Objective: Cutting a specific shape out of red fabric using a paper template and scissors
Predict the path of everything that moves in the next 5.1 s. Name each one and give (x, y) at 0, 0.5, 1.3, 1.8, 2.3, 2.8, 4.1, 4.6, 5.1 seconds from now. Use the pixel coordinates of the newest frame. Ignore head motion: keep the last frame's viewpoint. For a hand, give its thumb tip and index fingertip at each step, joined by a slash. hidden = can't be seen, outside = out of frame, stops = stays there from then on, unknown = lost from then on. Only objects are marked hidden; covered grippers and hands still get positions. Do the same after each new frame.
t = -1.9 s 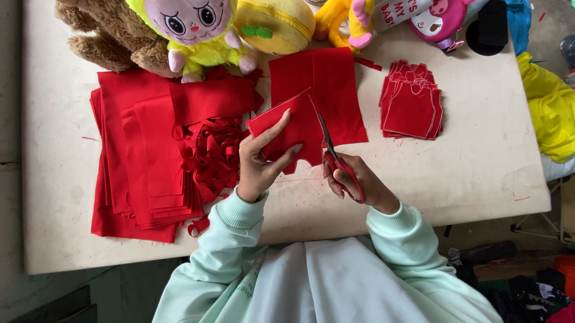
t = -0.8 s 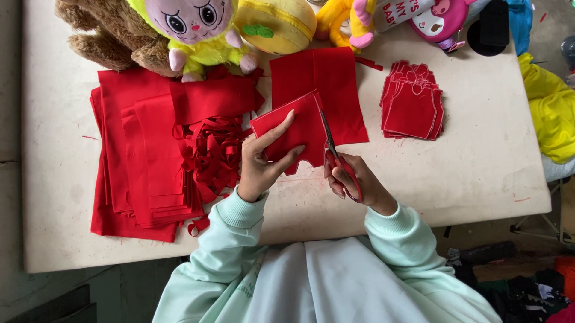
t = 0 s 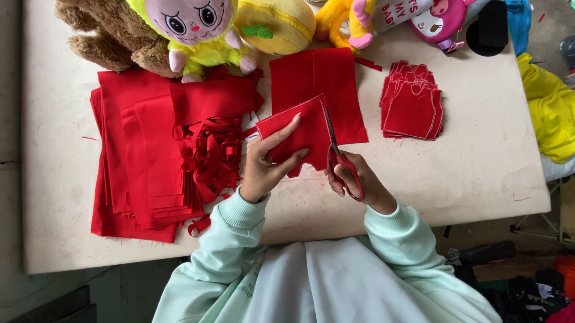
red-handled scissors: (338, 154) (339, 154) (339, 153) (339, 153) (339, 152) (341, 151) (342, 151) (346, 149) (362, 133)
small chalk-outlined red fabric piece: (296, 135) (299, 137) (299, 137) (302, 142) (301, 141) (304, 145) (304, 150) (304, 154) (308, 159)
left hand: (311, 152)/(299, 117) (310, 154)/(301, 120) (310, 155)/(300, 120) (312, 160)/(305, 127) (311, 158)/(304, 123) (313, 164)/(309, 127) (313, 169)/(310, 132) (308, 167)/(308, 135) (289, 151)/(275, 109)
right hand: (335, 165)/(329, 178) (336, 165)/(327, 178) (334, 163)/(331, 178) (338, 164)/(329, 177) (336, 162)/(332, 178) (341, 163)/(330, 176) (345, 164)/(327, 174) (343, 156)/(334, 175) (324, 152)/(334, 144)

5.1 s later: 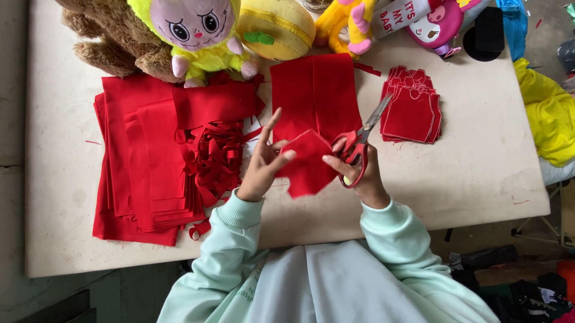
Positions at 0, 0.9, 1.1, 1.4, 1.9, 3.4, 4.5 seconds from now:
red-handled scissors: (361, 137) (339, 159) (334, 169) (333, 168) stops
small chalk-outlined red fabric piece: (308, 162) (277, 136) (277, 131) stops
left hand: (290, 155)/(276, 113) (285, 142)/(280, 121) (294, 145)/(277, 114) (294, 148)/(274, 113) (293, 147)/(272, 113) (296, 148)/(286, 125) (297, 150)/(287, 125)
right hand: (324, 155)/(334, 147) (334, 183)/(322, 175) (339, 194)/(321, 186) (337, 197)/(323, 186) (334, 193)/(323, 187) stops

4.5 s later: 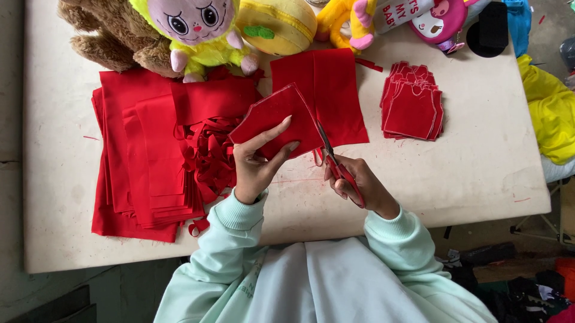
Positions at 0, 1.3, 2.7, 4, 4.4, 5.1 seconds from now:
small chalk-outlined red fabric piece: (278, 124) (281, 126) (288, 132) (294, 134) stops
left hand: (297, 146)/(287, 121) (299, 148)/(290, 123) (303, 154)/(296, 127) (307, 158)/(300, 130) stops
right hand: (333, 186)/(326, 182) (332, 186)/(325, 181) (332, 179)/(323, 177) (334, 176)/(326, 176) stops

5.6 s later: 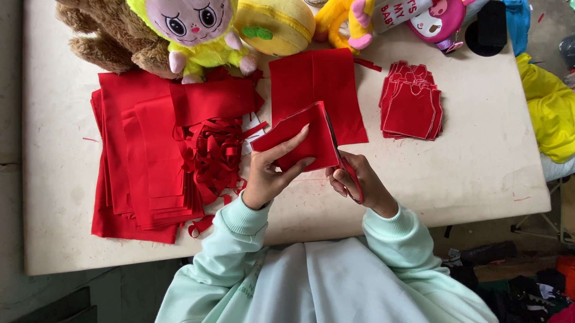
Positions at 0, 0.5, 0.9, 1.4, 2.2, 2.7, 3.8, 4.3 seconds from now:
red-handled scissors: (340, 157) (339, 157) (340, 157) (340, 156) (343, 156) (347, 151) (450, 101) (459, 100)
small chalk-outlined red fabric piece: (298, 139) (298, 139) (299, 141) (298, 140) (303, 145) (302, 144) (401, 109) (410, 107)
left hand: (309, 164)/(303, 134) (310, 163)/(303, 133) (311, 163)/(306, 132) (311, 163)/(305, 132) (316, 167)/(313, 135) (315, 166)/(312, 134) (285, 160)/(287, 148) (318, 162)/(323, 129)
right hand: (334, 173)/(328, 180) (332, 170)/(330, 179) (337, 172)/(327, 178) (333, 171)/(332, 179) (337, 170)/(329, 179) (344, 161)/(330, 176) (414, 111)/(428, 106) (433, 106)/(455, 105)

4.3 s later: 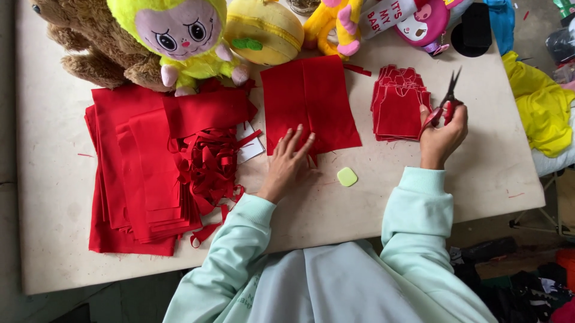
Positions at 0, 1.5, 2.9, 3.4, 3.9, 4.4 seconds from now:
red-handled scissors: (447, 102) (370, 143) (383, 150) stops
creased red fabric sheet: (309, 105) (309, 105) (302, 107) (288, 117) (287, 108) (287, 108)
white paper template: (250, 144) (251, 138) (348, 140) (353, 140) (338, 124) (312, 139)
thin red fabric offcut strip: (313, 160) (254, 206) hidden hidden hidden hidden
left hand: (312, 169)/(315, 136) (257, 144)/(250, 142) (273, 161)/(275, 143) (267, 160)/(262, 149) (312, 163)/(304, 128) (300, 163)/(292, 132)
right hand: (422, 108)/(443, 106) (376, 154)/(390, 142) (364, 146)/(363, 147) (368, 146)/(365, 148) (353, 129)/(351, 127) (329, 142)/(334, 131)

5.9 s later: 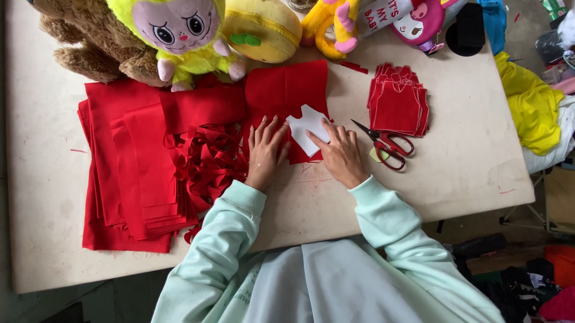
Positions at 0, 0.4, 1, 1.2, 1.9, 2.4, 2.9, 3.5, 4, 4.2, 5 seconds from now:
creased red fabric sheet: (287, 103) (288, 107) (285, 108) (284, 109) (286, 118) (286, 110) (281, 101) stops
white paper template: (309, 129) (307, 138) (310, 141) stops
left hand: (291, 145)/(288, 124) (303, 149)/(278, 116) (292, 157)/(282, 132) (292, 157)/(282, 131) (281, 101)/(285, 82) (265, 99)/(286, 87) (259, 102)/(256, 68) (296, 146)/(287, 120) (298, 150)/(291, 121) (299, 152)/(289, 120) (297, 155)/(302, 133)
right hand: (325, 147)/(309, 136) (329, 155)/(312, 147) (326, 161)/(314, 153) (326, 161)/(313, 152) (323, 161)/(315, 154) (323, 161)/(315, 154) (324, 161)/(314, 151) (324, 161)/(314, 152) (325, 161)/(314, 153) (325, 161)/(316, 153) (337, 157)/(335, 145)

